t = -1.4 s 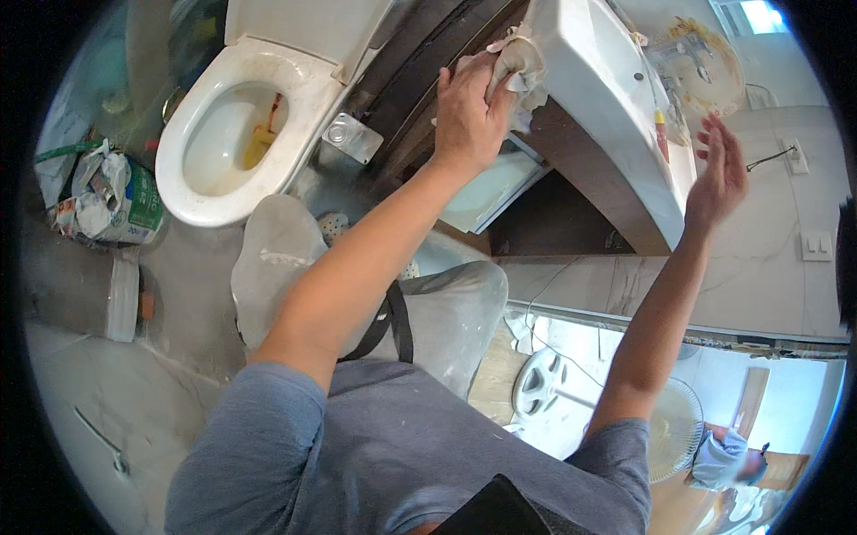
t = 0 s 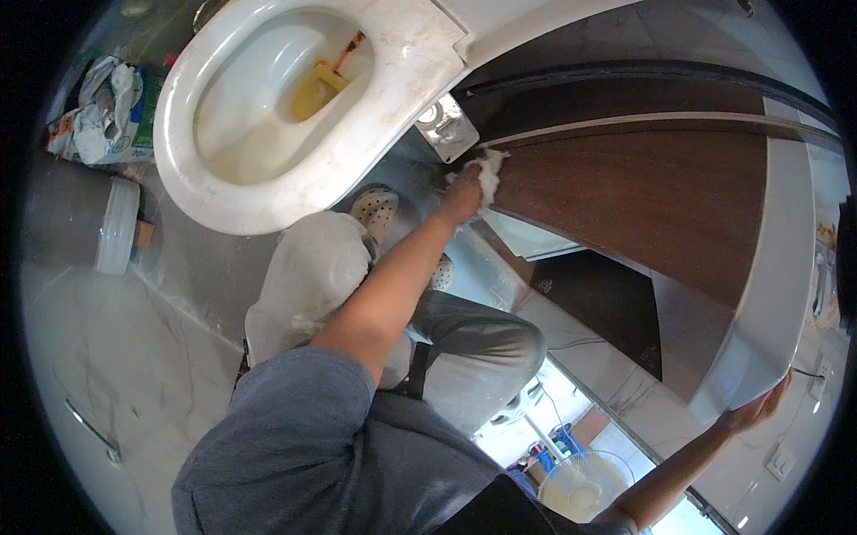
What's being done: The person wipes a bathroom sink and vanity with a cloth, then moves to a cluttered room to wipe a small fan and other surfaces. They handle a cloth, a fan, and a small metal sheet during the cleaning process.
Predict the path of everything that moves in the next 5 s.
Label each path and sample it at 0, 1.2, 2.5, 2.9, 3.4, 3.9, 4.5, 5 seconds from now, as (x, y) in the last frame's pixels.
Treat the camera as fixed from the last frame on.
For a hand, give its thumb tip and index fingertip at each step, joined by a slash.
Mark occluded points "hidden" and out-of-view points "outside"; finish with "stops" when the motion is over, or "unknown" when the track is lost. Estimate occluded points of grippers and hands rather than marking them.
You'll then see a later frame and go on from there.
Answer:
dirty white cloth: (487, 174) (462, 198) (460, 204) (463, 203) (458, 203) stops
left hand: (486, 185)/(488, 168) (463, 185)/(454, 181) (472, 193)/(463, 186) (472, 193)/(465, 185) (470, 193)/(463, 184) (469, 192)/(458, 180) stops
right hand: (777, 383)/(785, 358) (771, 388)/(780, 373) stops

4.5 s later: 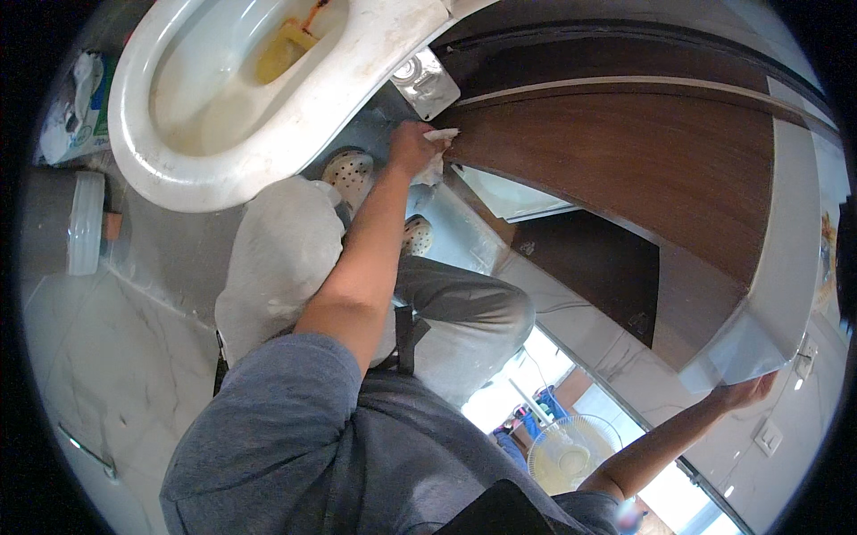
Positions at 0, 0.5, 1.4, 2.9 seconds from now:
dirty white cloth: (433, 159) (436, 158) (435, 126) (376, 138)
left hand: (444, 144)/(435, 138) (447, 147)/(437, 133) (551, 123)/(548, 121) (367, 131)/(368, 121)
right hand: (764, 361)/(769, 350) (763, 360)/(768, 352) (773, 329)/(776, 312) (762, 319)/(764, 305)

